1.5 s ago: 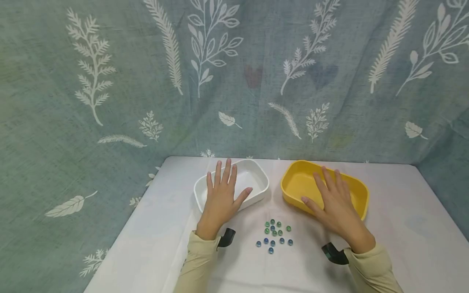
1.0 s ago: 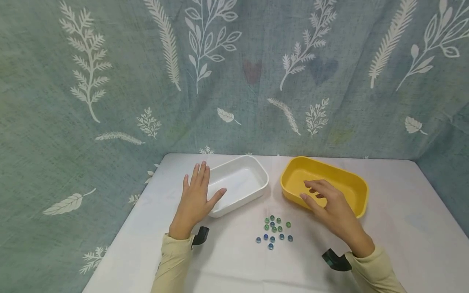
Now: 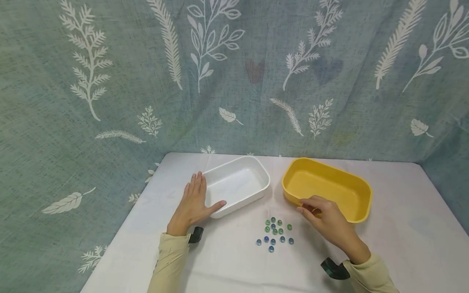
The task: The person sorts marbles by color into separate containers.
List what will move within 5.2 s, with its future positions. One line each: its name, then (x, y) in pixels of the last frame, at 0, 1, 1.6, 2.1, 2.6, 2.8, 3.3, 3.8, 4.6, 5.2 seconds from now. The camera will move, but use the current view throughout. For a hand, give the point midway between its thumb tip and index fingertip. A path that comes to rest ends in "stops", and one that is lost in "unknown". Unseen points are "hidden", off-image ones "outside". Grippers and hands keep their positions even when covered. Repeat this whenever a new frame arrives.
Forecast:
green glass marble: (289, 227) (289, 227) (289, 227) (289, 226) (289, 226) (288, 226) (288, 225) (287, 217) (273, 196) (255, 181)
right hand: (288, 207) (283, 219) (282, 223) (280, 226) (279, 226) (279, 226) (280, 224) (278, 219) (263, 200) (247, 183)

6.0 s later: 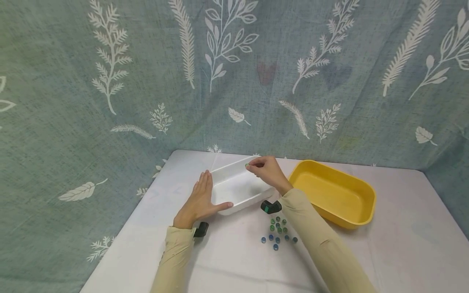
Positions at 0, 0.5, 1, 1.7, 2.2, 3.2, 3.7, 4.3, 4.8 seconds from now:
green glass marble: (247, 166) (246, 167) (248, 173) (248, 178) (237, 181) stops
right hand: (238, 167) (238, 169) (242, 174) (244, 176) (243, 170) (273, 200) (275, 209) (276, 216) (275, 220)

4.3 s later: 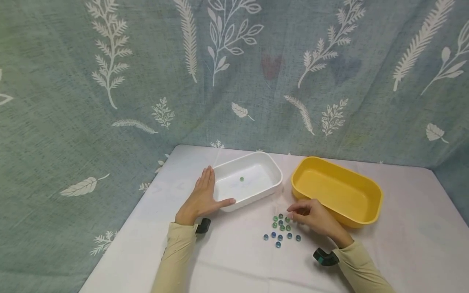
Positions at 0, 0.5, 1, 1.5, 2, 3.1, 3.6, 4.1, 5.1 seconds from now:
green glass marble: (287, 219) (287, 219) (287, 219) (287, 218) (286, 214) (271, 173) (265, 163) (260, 159) (256, 163)
right hand: (279, 214) (278, 218) (277, 220) (277, 219) (278, 214) (263, 174) (257, 164) (252, 160) (248, 163)

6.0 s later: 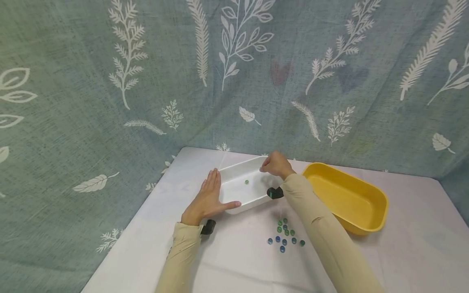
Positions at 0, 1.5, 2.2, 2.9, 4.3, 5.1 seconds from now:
green glass marble: (261, 170) (245, 182) stops
right hand: (253, 169) (270, 181) (289, 205) (285, 223) (284, 233) (286, 225)

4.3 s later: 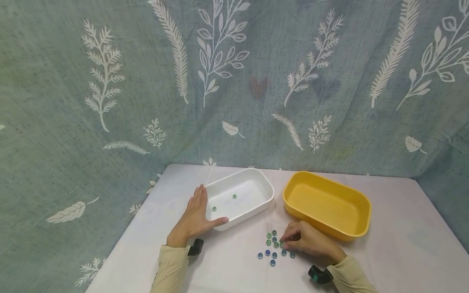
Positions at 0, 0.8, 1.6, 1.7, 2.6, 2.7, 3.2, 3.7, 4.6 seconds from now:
green glass marble: (282, 243) (283, 237) (281, 220) (281, 216) (260, 177) (258, 175) (246, 171) (239, 175) (240, 181)
right hand: (272, 244) (274, 236) (273, 221) (273, 217) (253, 178) (250, 175) (239, 171) (233, 173) (235, 179)

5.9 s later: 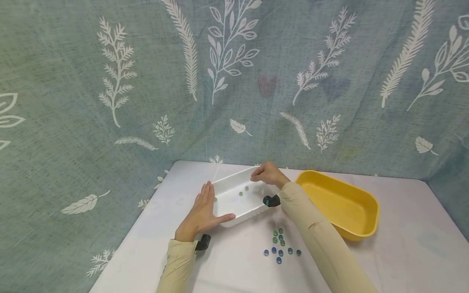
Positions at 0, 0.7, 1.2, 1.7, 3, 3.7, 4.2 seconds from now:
right hand: (242, 177) (247, 175) (264, 195) (274, 207) (273, 222) (273, 226) (273, 228)

